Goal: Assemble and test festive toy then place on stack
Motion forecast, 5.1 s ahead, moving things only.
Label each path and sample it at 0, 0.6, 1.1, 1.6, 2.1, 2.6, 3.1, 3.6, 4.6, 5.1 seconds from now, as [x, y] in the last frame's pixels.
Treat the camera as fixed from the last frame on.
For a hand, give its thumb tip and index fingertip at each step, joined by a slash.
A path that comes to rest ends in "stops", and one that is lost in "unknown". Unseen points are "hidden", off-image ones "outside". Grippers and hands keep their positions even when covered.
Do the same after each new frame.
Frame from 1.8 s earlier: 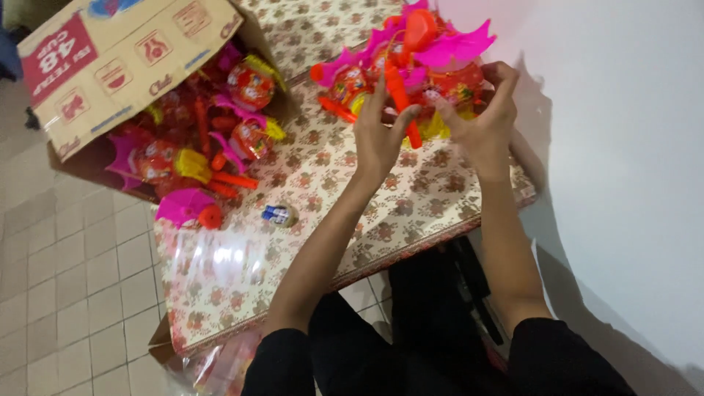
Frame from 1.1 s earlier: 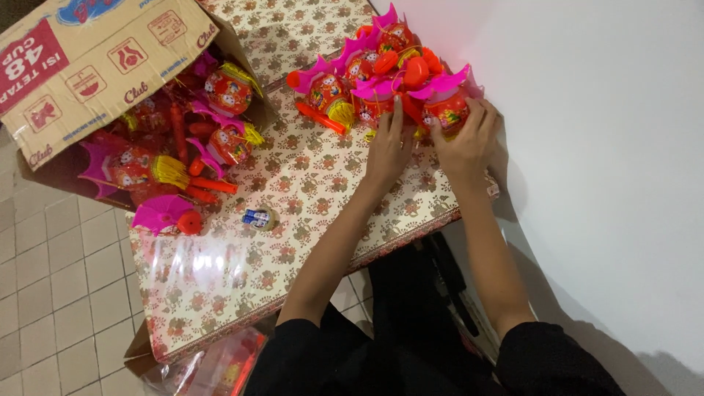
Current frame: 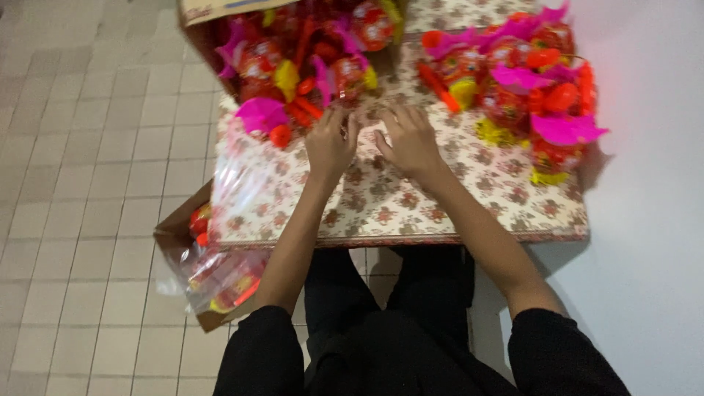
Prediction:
red toy lantern with pink roof: [345, 78] [305, 125] [317, 126] [371, 117] [379, 114] [388, 103] stops
orange-red lantern handle tube: [309, 108] [286, 144] [269, 171] [272, 138] [306, 137] [320, 139] [322, 141] [313, 135] [317, 141] [323, 138]
left hand: [355, 117]/[350, 118] [310, 114]/[312, 113] [317, 129]/[305, 108] [310, 132]/[307, 112] [341, 145]/[336, 135] [354, 159]/[349, 136] [351, 158]/[347, 158] [352, 158]/[345, 144] [357, 168]/[346, 143] [350, 154]/[344, 150]
right hand: [375, 133]/[379, 114] [340, 124]/[336, 95] [355, 122]/[366, 93] [410, 98]/[409, 82] [396, 114]/[385, 99] [355, 156]/[356, 139] [356, 158]/[355, 145] [351, 155]/[351, 138] [358, 156]/[358, 143] [359, 155]/[358, 143]

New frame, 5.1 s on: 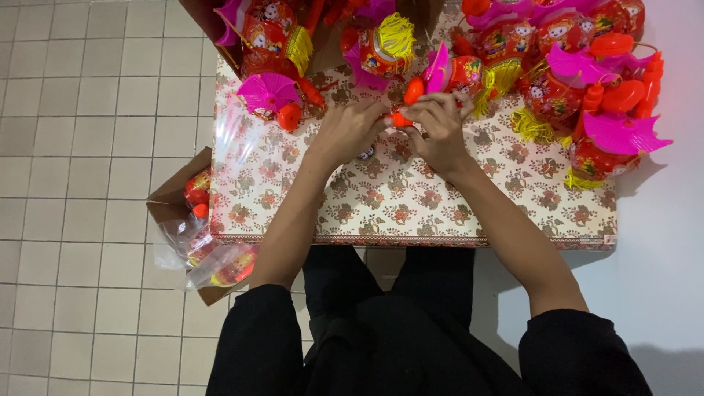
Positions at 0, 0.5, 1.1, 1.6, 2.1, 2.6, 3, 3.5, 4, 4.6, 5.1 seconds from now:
orange-red lantern handle tube: [392, 119] [387, 122] [375, 127] [350, 79] [352, 76] [361, 83] [368, 89] [378, 100] [377, 112] [375, 110] [367, 92]
blue and white batteries: [367, 153] [367, 153] [367, 153] [367, 153] [367, 153] [361, 143] [400, 110] [400, 105] [397, 116] [411, 114] [427, 133]
left hand: [391, 123]/[385, 116] [387, 120]/[377, 122] [383, 135]/[383, 124] [356, 83]/[360, 70] [361, 84]/[359, 66] [370, 90]/[367, 72] [375, 97]/[376, 79] [381, 107]/[383, 94] [384, 118]/[384, 108] [386, 113]/[395, 107] [365, 90]/[380, 86]
right hand: [398, 124]/[403, 111] [395, 126]/[397, 115] [395, 125]/[396, 125] [393, 141]/[386, 127] [358, 158]/[347, 133] [368, 150]/[363, 142] [395, 113]/[393, 90] [395, 108]/[409, 91] [393, 117]/[391, 112] [398, 115]/[416, 99] [428, 93]/[418, 124]

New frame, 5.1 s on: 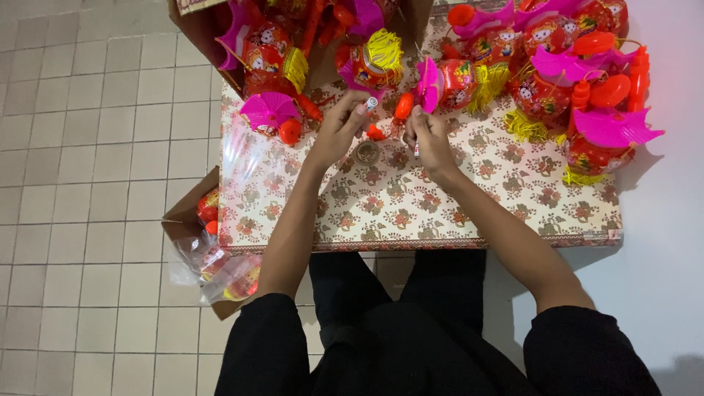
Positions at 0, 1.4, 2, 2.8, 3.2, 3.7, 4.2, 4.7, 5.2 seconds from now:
orange-red lantern handle tube: [361, 108] [373, 126] [367, 122] [369, 120] [376, 129] [380, 134] [382, 132] stops
blue and white batteries: [417, 143] [399, 124] [380, 117] [379, 119] hidden hidden hidden hidden hidden
left hand: [358, 106]/[373, 101] [386, 130]/[392, 117] [381, 121]/[386, 114] [375, 128]/[377, 113] [381, 141]/[385, 126] [387, 144]/[388, 130] [382, 140]/[385, 128] [381, 140]/[385, 124] [382, 133]/[386, 120]
right hand: [419, 105]/[413, 134] [404, 126]/[411, 106] [398, 127]/[391, 122] [390, 129]/[392, 116] [389, 133]/[385, 120] [392, 133]/[394, 126] [398, 128]/[396, 122] [400, 126]/[396, 116] [399, 126]/[395, 114]

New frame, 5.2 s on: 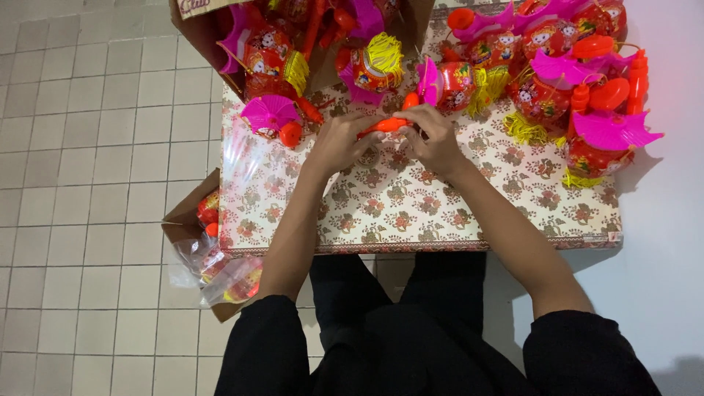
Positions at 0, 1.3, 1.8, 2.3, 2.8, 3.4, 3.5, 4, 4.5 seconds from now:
left hand: [381, 132]/[384, 119] [386, 141]/[384, 123] [385, 137]/[383, 121] [388, 136]/[387, 124] [381, 137]/[383, 124] [383, 138]/[378, 120] [388, 136]/[380, 127] stops

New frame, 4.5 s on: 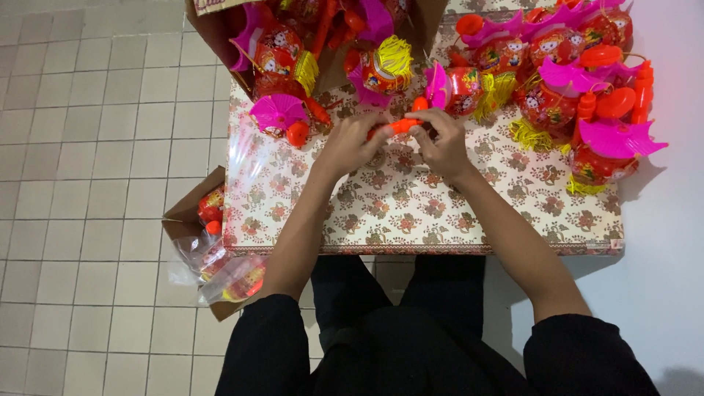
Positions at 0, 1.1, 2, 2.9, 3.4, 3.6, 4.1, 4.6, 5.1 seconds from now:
orange-red lantern handle tube: [389, 129] [391, 134] [395, 121] [362, 88] [363, 89] [364, 90] [367, 90] [375, 103] [383, 121]
left hand: [394, 132]/[388, 133] [391, 145]/[387, 129] [397, 132]/[393, 117] [365, 103]/[362, 78] [363, 103]/[369, 96] [365, 102]/[370, 91] [369, 106]/[371, 90] [375, 116]/[379, 100] [380, 134]/[375, 120]
right hand: [409, 124]/[404, 114] [409, 127]/[407, 121] [418, 120]/[415, 103] [430, 104]/[472, 70] [434, 109]/[479, 73] [430, 106]/[479, 73] [436, 107]/[481, 72] [432, 105]/[474, 69] [434, 109]/[462, 70]

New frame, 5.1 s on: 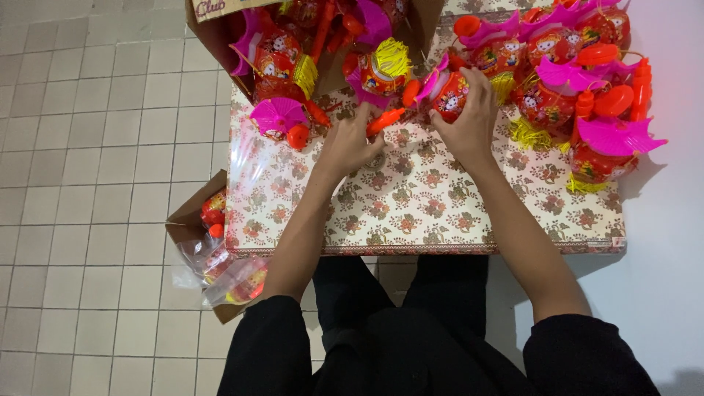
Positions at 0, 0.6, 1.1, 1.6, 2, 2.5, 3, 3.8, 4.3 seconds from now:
orange-red lantern handle tube: [383, 122] [392, 130] [393, 137] [387, 128] [383, 133] [390, 132] [390, 131] [379, 137] [369, 126]
left hand: [380, 136]/[375, 121] [389, 135]/[394, 126] [379, 140]/[378, 148] [387, 137]/[388, 123] [395, 144]/[384, 128] [388, 135]/[386, 131] [388, 135]/[385, 130] [388, 150]/[387, 131] [374, 132]/[378, 125]
right hand: [433, 110]/[460, 70] [396, 139]/[408, 125] [402, 144]/[412, 130] [395, 137]/[407, 120] [394, 137]/[399, 120] [395, 139]/[397, 121] [395, 137]/[400, 122] [392, 139]/[395, 126] [401, 126]/[408, 116]

